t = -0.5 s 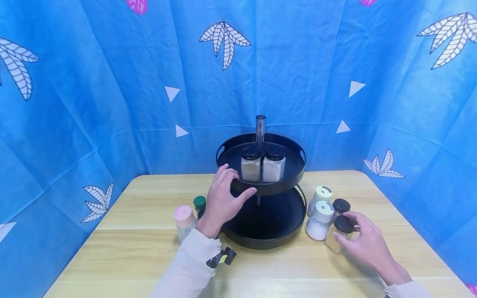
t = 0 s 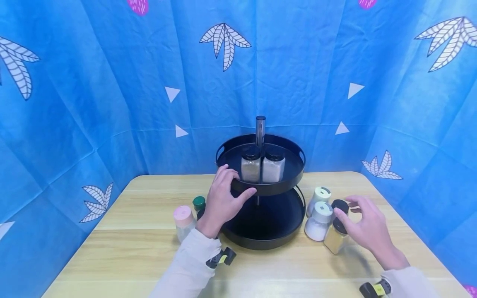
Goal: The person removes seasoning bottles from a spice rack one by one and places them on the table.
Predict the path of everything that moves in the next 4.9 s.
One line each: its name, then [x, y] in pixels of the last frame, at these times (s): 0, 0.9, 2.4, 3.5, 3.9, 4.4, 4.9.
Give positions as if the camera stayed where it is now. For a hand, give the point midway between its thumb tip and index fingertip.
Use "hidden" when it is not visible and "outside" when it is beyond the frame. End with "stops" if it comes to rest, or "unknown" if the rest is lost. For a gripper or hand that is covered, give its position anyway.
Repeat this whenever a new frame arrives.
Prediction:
black-lidded glass jar of beige seasoning: [251, 166] [251, 166] [245, 164] [245, 163] [245, 160] [243, 158] [243, 155]
left hand: [244, 184] [251, 159] [245, 156] [245, 155] [245, 153] [242, 151] [242, 148]
right hand: [339, 206] [293, 174] [276, 184] unknown

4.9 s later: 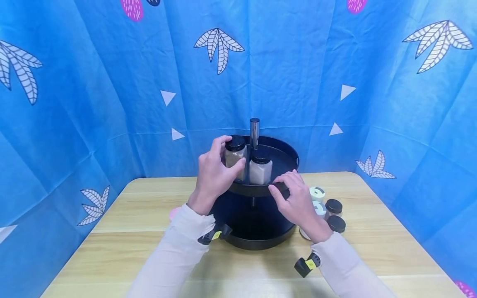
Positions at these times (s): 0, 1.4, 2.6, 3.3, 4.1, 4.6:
black-lidded glass jar of beige seasoning: [236, 156] [222, 158] [212, 164] [208, 172] [202, 184] [198, 192]
left hand: [234, 149] [219, 150] [208, 157] [203, 165] [197, 177] [193, 186]

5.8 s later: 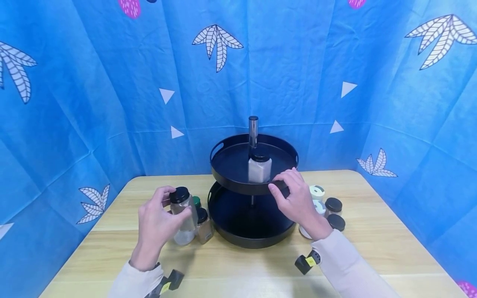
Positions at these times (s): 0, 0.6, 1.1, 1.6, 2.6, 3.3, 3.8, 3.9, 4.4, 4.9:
black-lidded glass jar of beige seasoning: [183, 209] [186, 219] [187, 227] [189, 233] [192, 240] [193, 238] [190, 237] [175, 239] stops
left hand: [178, 201] [180, 208] [183, 215] [185, 224] [188, 235] [188, 235] [189, 226] [189, 220] [221, 188] [241, 184]

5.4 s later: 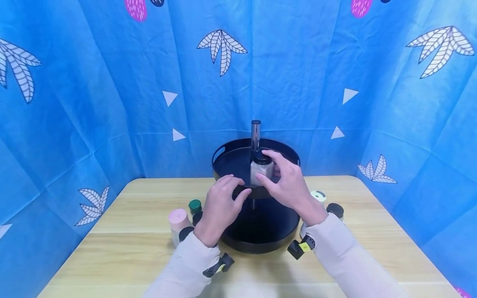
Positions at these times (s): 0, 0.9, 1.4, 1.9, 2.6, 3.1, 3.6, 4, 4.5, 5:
black-lidded glass jar of white seasoning: [262, 171] [262, 171] [262, 171] [263, 169] [270, 164] [279, 156] [290, 155] [299, 157] [306, 162] [310, 171]
right hand: [256, 164] [256, 164] [257, 163] [259, 162] [268, 154] [278, 147] [291, 145] [301, 147] [308, 153] [312, 162]

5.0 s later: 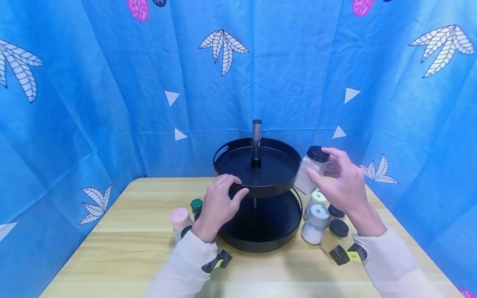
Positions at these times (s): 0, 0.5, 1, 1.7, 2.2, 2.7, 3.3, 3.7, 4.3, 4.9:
black-lidded glass jar of white seasoning: [312, 171] [315, 179] [315, 188] [317, 199] [316, 206] [315, 212] [314, 219] [313, 222] [311, 227] [308, 234]
right hand: [314, 161] [317, 170] [318, 179] [319, 191] [319, 199] [318, 205] [317, 212] [315, 216] [313, 221] [310, 231]

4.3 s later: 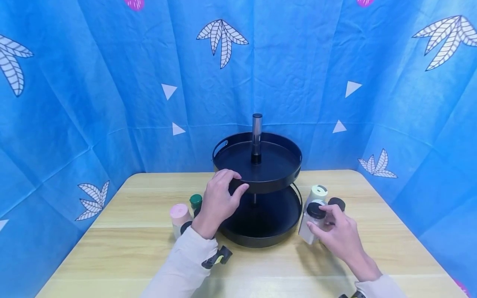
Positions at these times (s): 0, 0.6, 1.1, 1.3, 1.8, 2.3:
black-lidded glass jar of white seasoning: [312, 223] [309, 230] [308, 234] [308, 235] [308, 235] hidden
right hand: [314, 217] [310, 227] [309, 233] stops

